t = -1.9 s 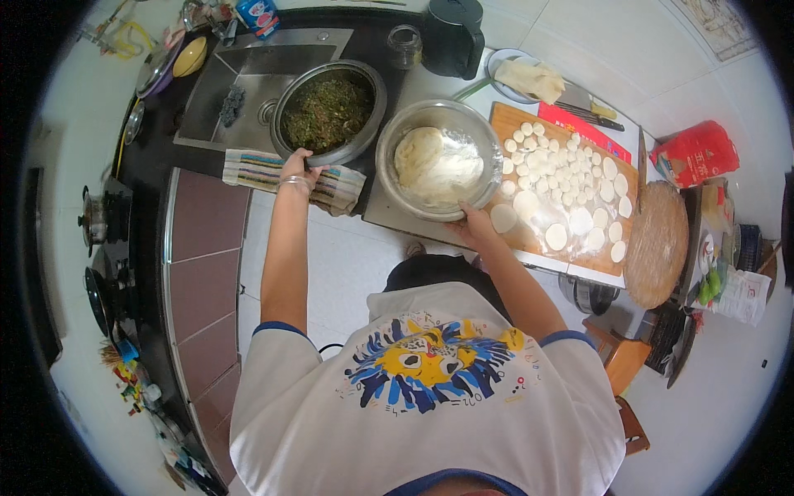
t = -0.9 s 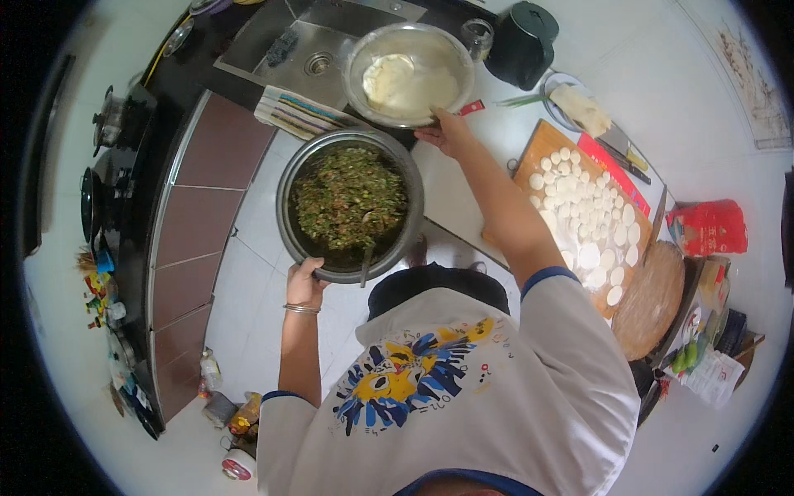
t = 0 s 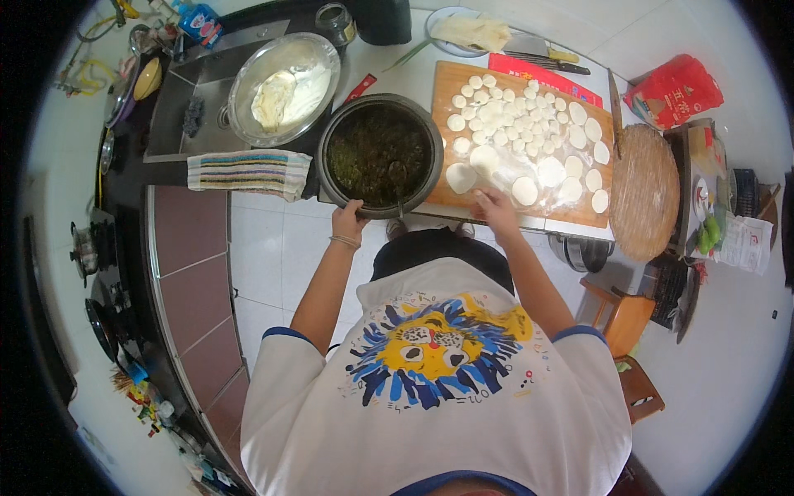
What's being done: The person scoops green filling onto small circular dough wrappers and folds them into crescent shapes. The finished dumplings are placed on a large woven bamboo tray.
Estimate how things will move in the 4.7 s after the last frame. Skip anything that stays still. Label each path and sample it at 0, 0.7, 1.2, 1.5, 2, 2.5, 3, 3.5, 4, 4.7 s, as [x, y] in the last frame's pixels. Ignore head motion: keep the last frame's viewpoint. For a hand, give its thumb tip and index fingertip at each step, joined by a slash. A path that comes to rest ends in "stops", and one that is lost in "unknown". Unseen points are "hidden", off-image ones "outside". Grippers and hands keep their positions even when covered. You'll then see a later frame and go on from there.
round dough wrapper: [462, 177] [462, 177] [462, 177] [457, 183] [475, 174] [346, 174] [343, 185] [345, 191] [490, 196] [565, 230]
left hand: [359, 198]/[358, 203] [378, 205]/[376, 204] [429, 190]/[426, 185] [440, 189]/[436, 183] [451, 151]/[464, 147] [344, 157]/[363, 155] [339, 167]/[358, 167] [342, 173]/[361, 172] [470, 168]/[485, 176] [538, 204]/[544, 212]
right hand: [477, 193]/[473, 194] [463, 170]/[463, 161] [466, 166]/[467, 164] [463, 176]/[464, 174] [479, 156]/[481, 153] [408, 177]/[421, 175] [403, 193]/[416, 184] [405, 184]/[417, 177] [580, 207]/[576, 210] [630, 245]/[626, 242]

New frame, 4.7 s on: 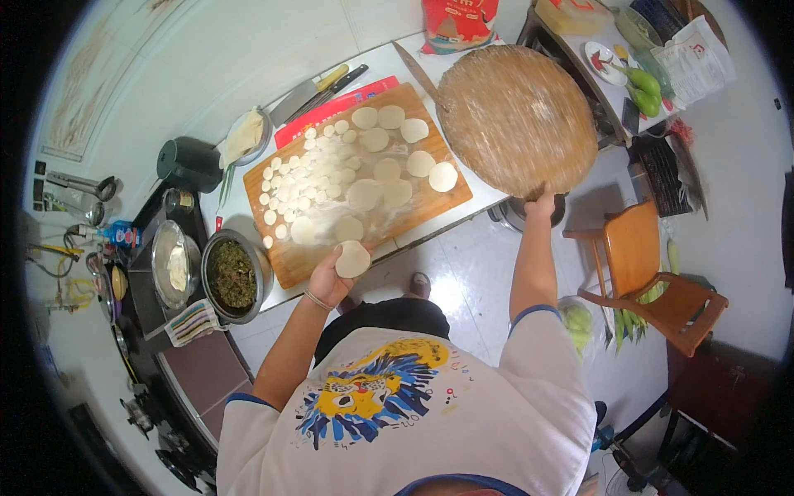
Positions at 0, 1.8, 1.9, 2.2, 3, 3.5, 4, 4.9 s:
round woven bamboo tray: [516, 122] [166, 323] [167, 325] [165, 308] [166, 296] [167, 289] [168, 285] [175, 287]
round dough wrapper: [352, 259] [188, 375] [189, 376] [188, 364] [197, 352] [190, 327] [187, 315] [189, 326]
small glass jar: [179, 203] [179, 203] [179, 203] [179, 203] [179, 203] [183, 187] [170, 186] [158, 189]
left hand: [338, 244]/[360, 243] [179, 377]/[182, 363] [178, 377]/[180, 364] [179, 364]/[181, 353] [187, 351]/[191, 340] [180, 325]/[185, 314] [177, 316]/[183, 303] [180, 325]/[186, 313]
right hand: [547, 182]/[543, 181] [210, 271]/[210, 268] [208, 274]/[208, 271] [210, 275]/[209, 270] [215, 228]/[223, 233] [187, 179]/[200, 185] [167, 175]/[184, 180] [208, 236]/[215, 236]

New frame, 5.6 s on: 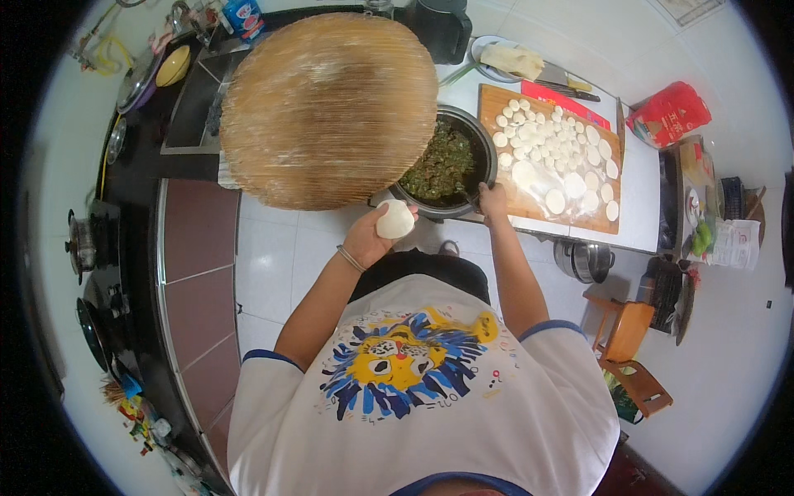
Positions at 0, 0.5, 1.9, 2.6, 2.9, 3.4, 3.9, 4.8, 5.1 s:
round dough wrapper: [395, 219] [406, 221] [400, 213] [448, 189] [470, 182] [465, 187] [452, 180] [452, 184] [440, 178]
metal spoon: [464, 191] [464, 191] [456, 192] [489, 160] [484, 169] [480, 183] [485, 172] [478, 189] [497, 181]
left hand: [386, 202]/[405, 202] [397, 208]/[413, 206] [395, 199]/[409, 199] [434, 169]/[452, 171] [454, 161]/[481, 161] [440, 157]/[476, 158] [436, 158]/[465, 162] [443, 163]/[463, 166] [428, 158]/[448, 162]
right hand: [480, 183]/[490, 188] [472, 198]/[483, 188] [478, 197]/[479, 195] [507, 181]/[505, 186] [497, 199]/[501, 195] [495, 210]/[498, 208] [503, 206]/[503, 207] [502, 216]/[503, 215] [514, 212]/[518, 215]

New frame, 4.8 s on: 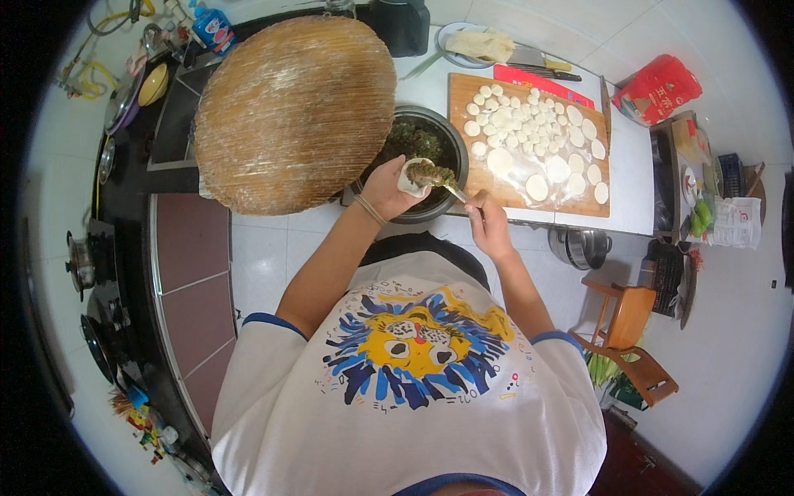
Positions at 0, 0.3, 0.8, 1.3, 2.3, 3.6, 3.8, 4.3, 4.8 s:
round dough wrapper: [416, 177] [405, 172] [410, 167] [412, 162] [402, 165] [416, 164] [413, 163] [410, 166] [406, 165]
metal spoon: [442, 180] [461, 170] [442, 177] [450, 165] [461, 162] [436, 164] [429, 170] [460, 144] [456, 150]
left hand: [405, 157]/[426, 157] [391, 152]/[412, 155] [398, 152]/[420, 152] [397, 146]/[418, 143] [383, 148]/[403, 145] [398, 151]/[418, 147] [395, 150]/[415, 145] [394, 149]/[418, 147] [386, 150]/[410, 147]
right hand: [470, 207]/[471, 206] [483, 201]/[487, 204] [474, 206]/[481, 209] [482, 198]/[485, 201] [481, 189]/[484, 192] [454, 204]/[458, 203] [445, 206]/[451, 205] [494, 176]/[498, 182] [486, 185]/[492, 190]

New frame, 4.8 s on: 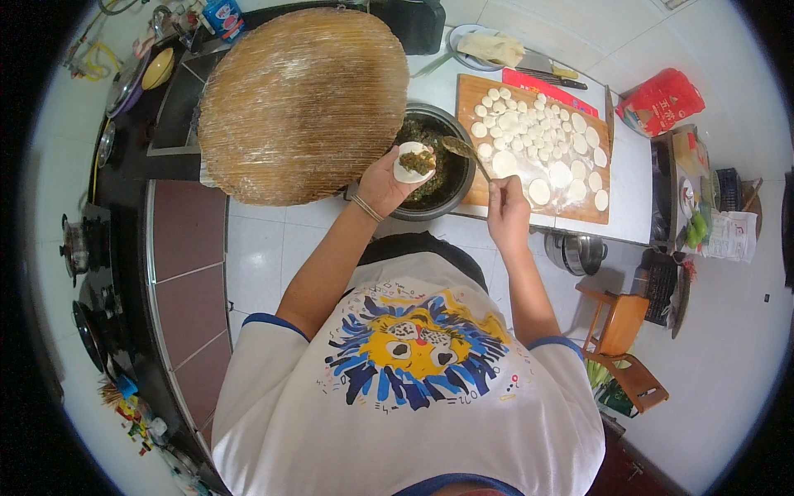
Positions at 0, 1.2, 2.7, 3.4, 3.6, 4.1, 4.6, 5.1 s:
metal spoon: [466, 150] [449, 157] [446, 165] [449, 159] [444, 164] [448, 166] [443, 157] [438, 165]
left hand: [396, 146]/[420, 144] [402, 148]/[422, 146] [414, 146]/[436, 153] [411, 146]/[433, 153] [412, 146]/[434, 153] [404, 142]/[426, 144] [425, 164]/[423, 148] [428, 175]/[422, 152]
right hand: [494, 186]/[499, 191] [468, 196]/[476, 199] [496, 177]/[502, 175] [494, 176]/[501, 173] [488, 177]/[493, 175] [490, 171]/[492, 171] [480, 165]/[484, 165] [473, 171]/[475, 172]

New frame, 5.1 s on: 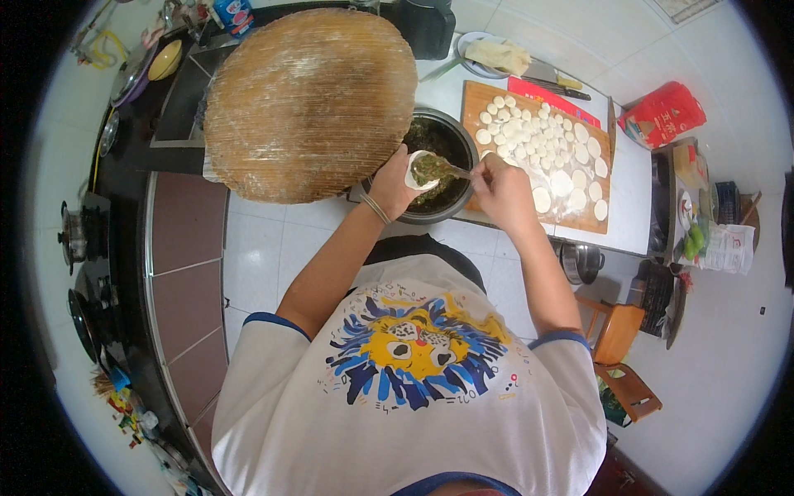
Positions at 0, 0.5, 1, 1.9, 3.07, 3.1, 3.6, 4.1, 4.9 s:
round dough wrapper: [422, 170] [414, 167] [420, 166] [432, 186] [434, 172] stops
left hand: [433, 179]/[428, 156] [392, 146]/[419, 146] [398, 145]/[429, 146] [437, 162]/[449, 178] [409, 145]/[438, 159] [409, 146]/[438, 159] [410, 147]/[439, 160] stops
right hand: [478, 176]/[481, 177] [482, 175]/[487, 175] [461, 190]/[466, 173] [451, 188]/[453, 184] [453, 183]/[461, 178] [453, 183]/[461, 178] [457, 182]/[467, 171] [462, 183]/[469, 171] [459, 182]/[466, 180]

